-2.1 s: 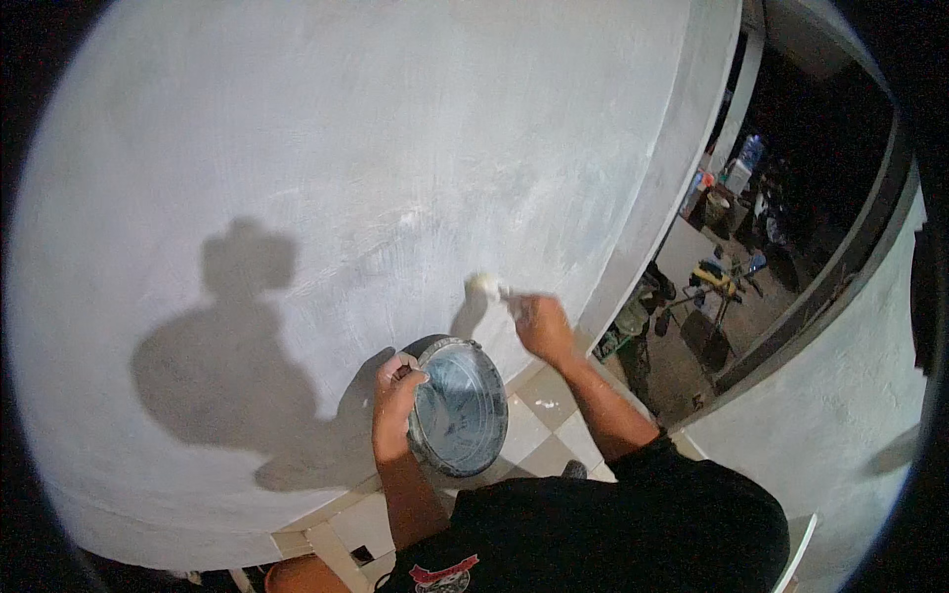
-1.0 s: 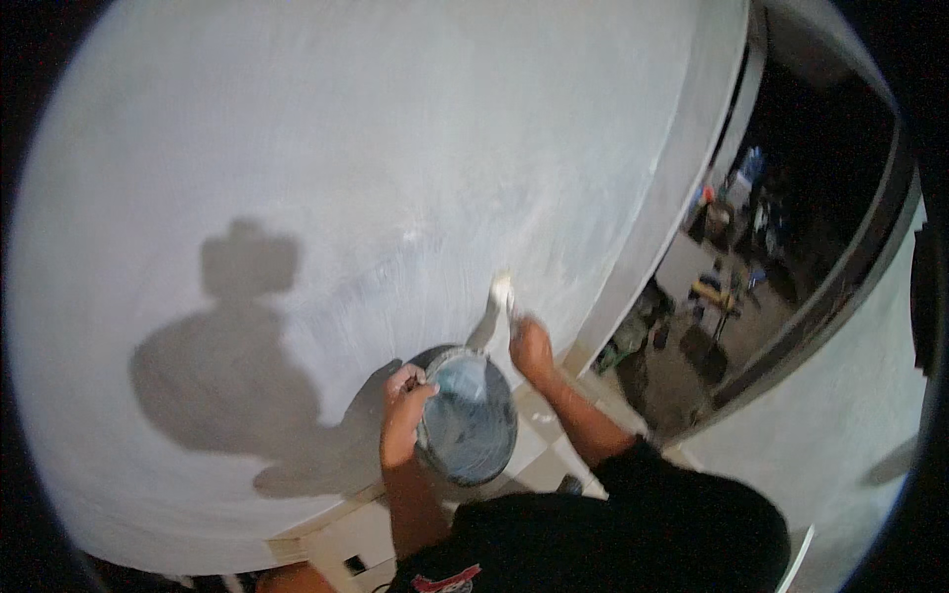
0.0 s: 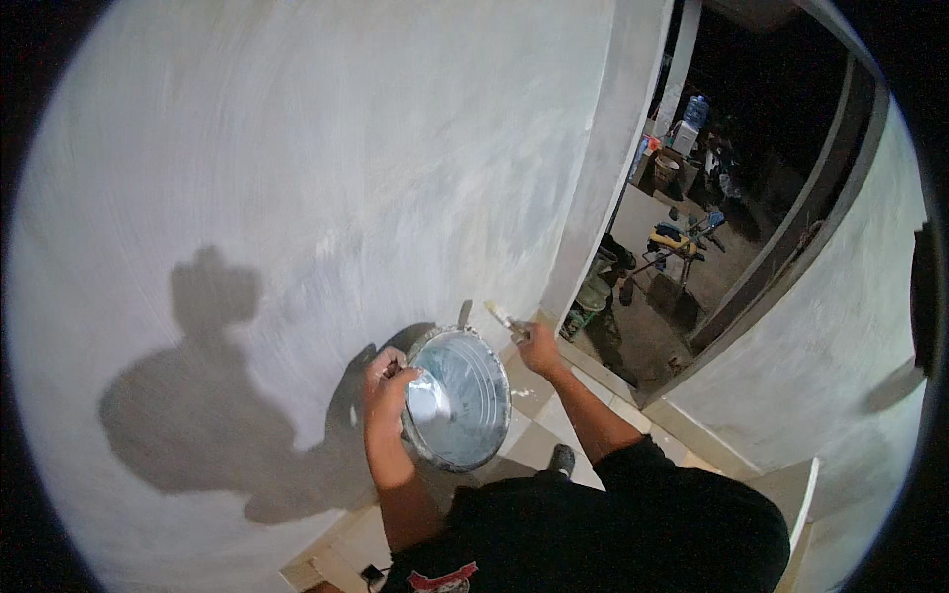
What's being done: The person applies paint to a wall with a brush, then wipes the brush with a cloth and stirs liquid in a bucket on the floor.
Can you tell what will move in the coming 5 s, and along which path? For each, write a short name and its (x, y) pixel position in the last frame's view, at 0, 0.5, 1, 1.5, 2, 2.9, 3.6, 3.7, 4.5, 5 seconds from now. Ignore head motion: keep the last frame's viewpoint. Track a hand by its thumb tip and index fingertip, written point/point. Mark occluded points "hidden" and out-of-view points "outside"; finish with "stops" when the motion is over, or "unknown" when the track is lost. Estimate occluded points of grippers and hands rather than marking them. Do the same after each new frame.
paint-stained grey bucket: (455, 397) (451, 378) (445, 381) (443, 386) (446, 386) (450, 383) (451, 379) (445, 382) (454, 385) (453, 382)
paintbrush: (507, 322) (490, 399) (496, 366) (477, 373) (464, 387) (504, 298) (500, 274) (497, 233) (484, 217) (490, 244)
left hand: (417, 370)/(403, 371) (421, 369)/(405, 369) (430, 366)/(419, 366) (421, 369)/(411, 367) (418, 370)/(407, 367) (402, 368)/(387, 367) (399, 371)/(383, 368) (393, 376)/(378, 374) (401, 372)/(385, 371) (399, 369)/(384, 367)
right hand: (517, 335)/(517, 323) (518, 422)/(501, 400) (516, 400)/(512, 383) (485, 392)/(483, 383) (486, 404)/(479, 399) (510, 330)/(504, 323) (520, 298)/(517, 290) (513, 262)/(512, 255) (504, 260)/(500, 253) (518, 256)/(508, 249)

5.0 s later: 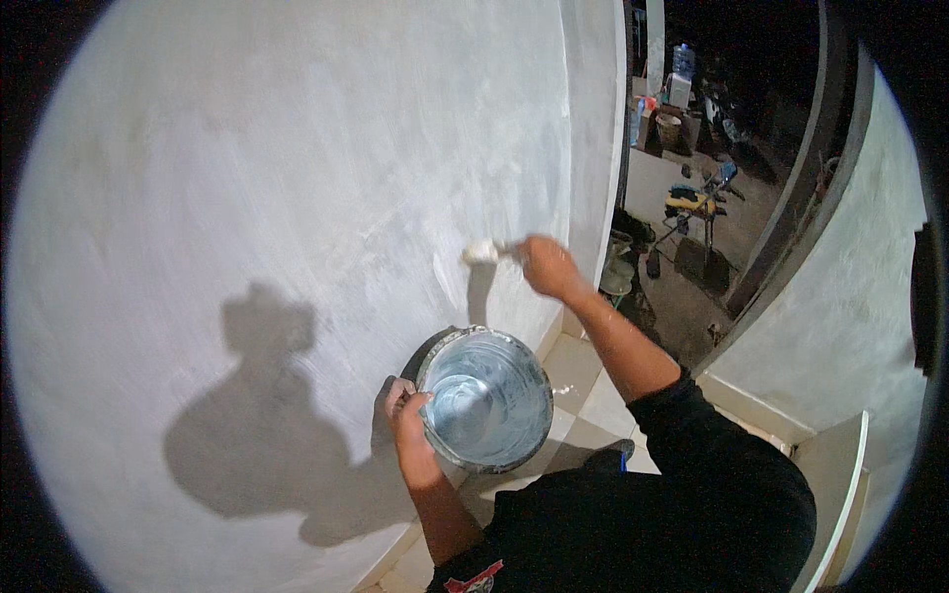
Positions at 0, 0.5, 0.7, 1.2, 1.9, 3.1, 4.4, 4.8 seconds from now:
paintbrush: (497, 252) (505, 316) (508, 262) (507, 323) (502, 311) (467, 240) (458, 239) (500, 315)
right hand: (527, 258)/(517, 253) (534, 326)/(527, 320) (534, 271)/(529, 265) (534, 329)/(529, 326) (526, 319)/(519, 314) (500, 263)/(494, 255) (493, 277)/(483, 267) (524, 328)/(519, 320)

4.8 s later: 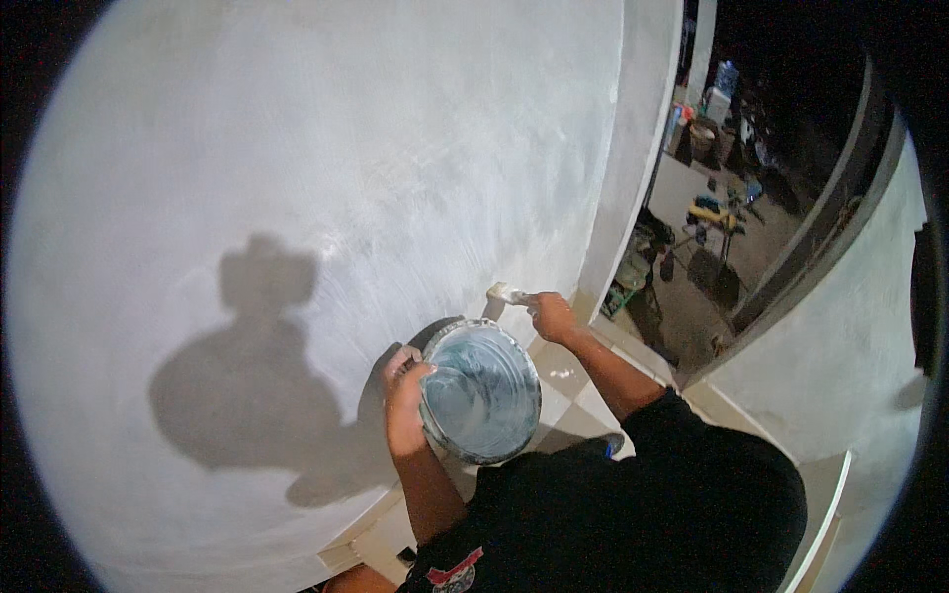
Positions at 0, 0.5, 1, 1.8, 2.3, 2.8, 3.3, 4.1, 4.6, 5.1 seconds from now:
paint-stained grey bucket: (479, 391) (488, 384) (477, 394) (487, 387) (517, 362) (509, 332) (502, 330) (521, 352) (532, 353) (553, 348)
paintbrush: (513, 296) (519, 286) (550, 185) (522, 267) (580, 262) (529, 357) (524, 350) (573, 351) (560, 254) (606, 232)
left hand: (429, 364)/(419, 364) (438, 358)/(428, 359) (427, 370)/(416, 373) (434, 371)/(421, 371) (470, 339)/(453, 340) (484, 344)/(470, 350) (481, 343)/(469, 349) (479, 337)/(468, 338) (475, 342)/(464, 344) (491, 343)/(481, 346)
right hand: (535, 314)/(530, 305) (534, 309)/(535, 305) (562, 221)/(561, 219) (535, 296)/(531, 289) (595, 285)/(588, 268) (563, 379)/(550, 366) (543, 374)/(532, 360) (584, 376)/(574, 375) (576, 279)/(568, 268) (629, 255)/(628, 250)

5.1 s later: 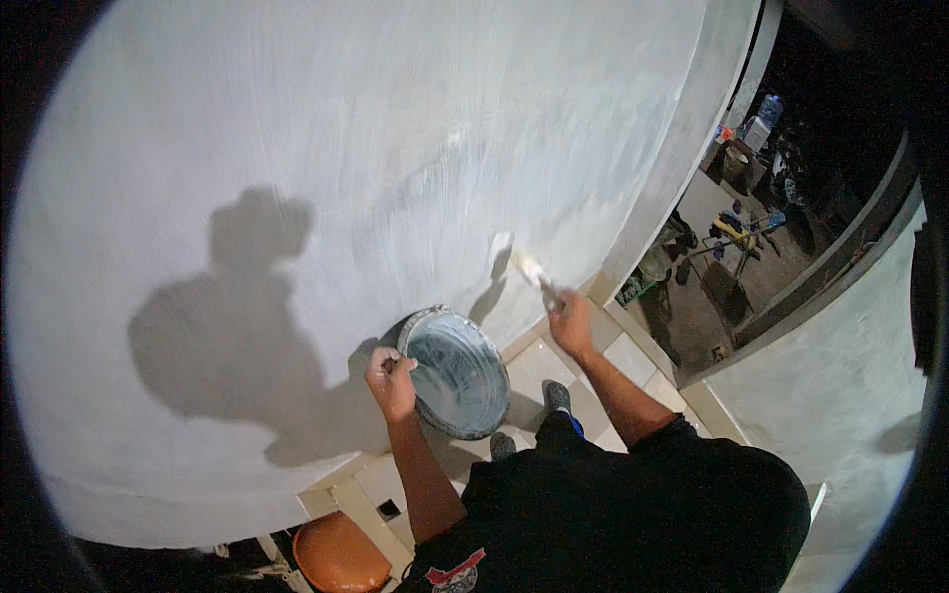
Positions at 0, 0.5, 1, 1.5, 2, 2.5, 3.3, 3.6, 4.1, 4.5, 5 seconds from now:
paintbrush: (538, 279) (508, 303) (506, 298) (529, 259) (547, 234) (542, 246) (533, 238) (505, 314) (518, 285) (548, 233) (530, 263)
left hand: (409, 361)/(400, 363) (410, 355)/(401, 357) (406, 359)/(398, 363) (412, 354)/(403, 356) (405, 360)/(395, 362) (408, 360)/(397, 361) (410, 358)/(399, 356) (413, 350)/(404, 350) (424, 348)/(414, 346) (406, 361)/(395, 361) (413, 352)/(403, 354)
right hand: (554, 302)/(556, 296) (523, 319)/(522, 312) (520, 318)/(517, 310) (542, 281)/(542, 278) (557, 270)/(555, 266) (554, 273)/(550, 260) (537, 267)/(540, 265) (518, 323)/(516, 318) (526, 302)/(525, 295) (544, 259)/(545, 250) (545, 278)/(541, 271)

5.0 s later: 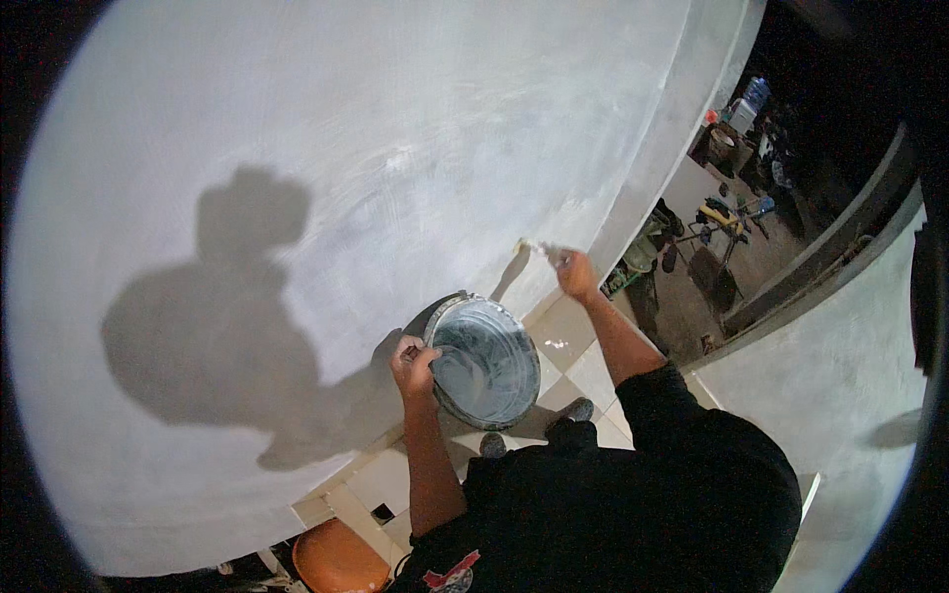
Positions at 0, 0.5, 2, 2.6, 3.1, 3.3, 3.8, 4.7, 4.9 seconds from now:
paint-stained grey bucket: (482, 362) (475, 364) (459, 365) (461, 367) (468, 377) (473, 373) (485, 359) (500, 336) (505, 337)
paintbrush: (543, 251) (519, 289) (493, 349) (479, 376) (516, 371) (516, 369) (559, 354) (559, 301) (552, 289)
left hand: (433, 348)/(422, 351) (430, 345)/(421, 348) (429, 376)/(412, 380) (434, 372)/(419, 374) (440, 357)/(427, 357) (442, 350)/(431, 349) (456, 340)/(445, 339) (481, 323)/(479, 320) (477, 331)/(476, 330)
right hand: (559, 266)/(555, 259) (532, 299)/(530, 291) (503, 378)/(499, 359) (489, 397)/(488, 382) (523, 396)/(517, 394) (517, 394)/(514, 393) (558, 371)/(557, 374) (562, 319)/(560, 312) (555, 306)/(553, 300)

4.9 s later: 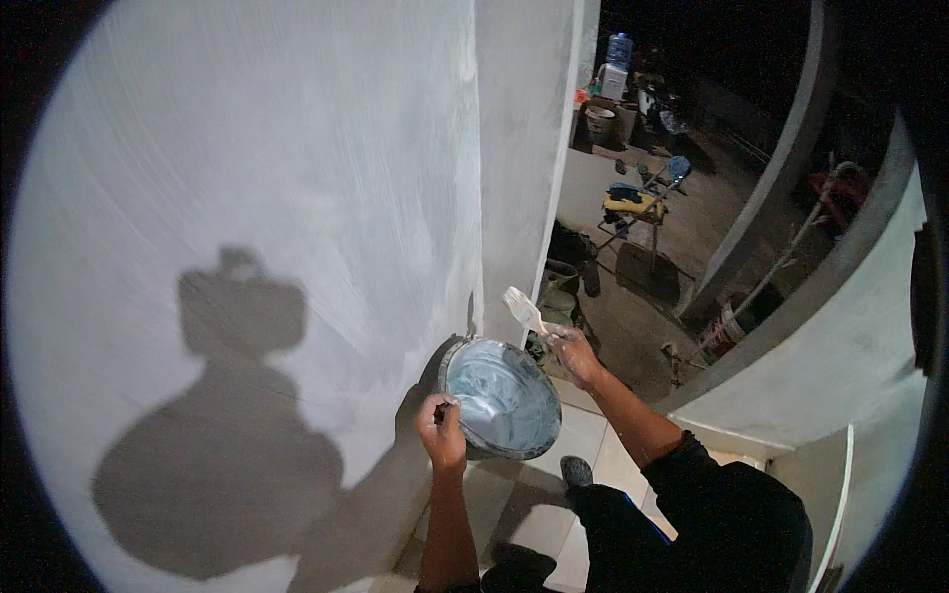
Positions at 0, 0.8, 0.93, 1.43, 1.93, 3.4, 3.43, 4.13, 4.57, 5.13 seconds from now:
paint-stained grey bucket: (500, 400) (491, 390) (497, 388) (485, 380) (484, 380) (485, 377) (484, 378) (492, 375) (487, 374) (502, 367)
paintbrush: (531, 317) (492, 301) (509, 247) (485, 292) (508, 191) (496, 272) (494, 268) (480, 334) (495, 288) (498, 285)
left hand: (456, 406)/(455, 405) (455, 383)/(459, 382) (460, 376)/(463, 375) (450, 347)/(452, 345) (448, 350)/(449, 348) (445, 353)/(444, 351) (444, 354)/(442, 353) (456, 345)/(455, 342) (448, 339)/(452, 336) (471, 329)/(471, 328)
right hand: (544, 337)/(536, 331) (514, 316)/(508, 307) (528, 267)/(527, 258) (502, 306)/(500, 299) (518, 228)/(519, 219) (508, 290)/(506, 283) (506, 291)/(504, 283) (486, 341)/(484, 335) (501, 305)/(501, 301) (515, 293)/(512, 285)

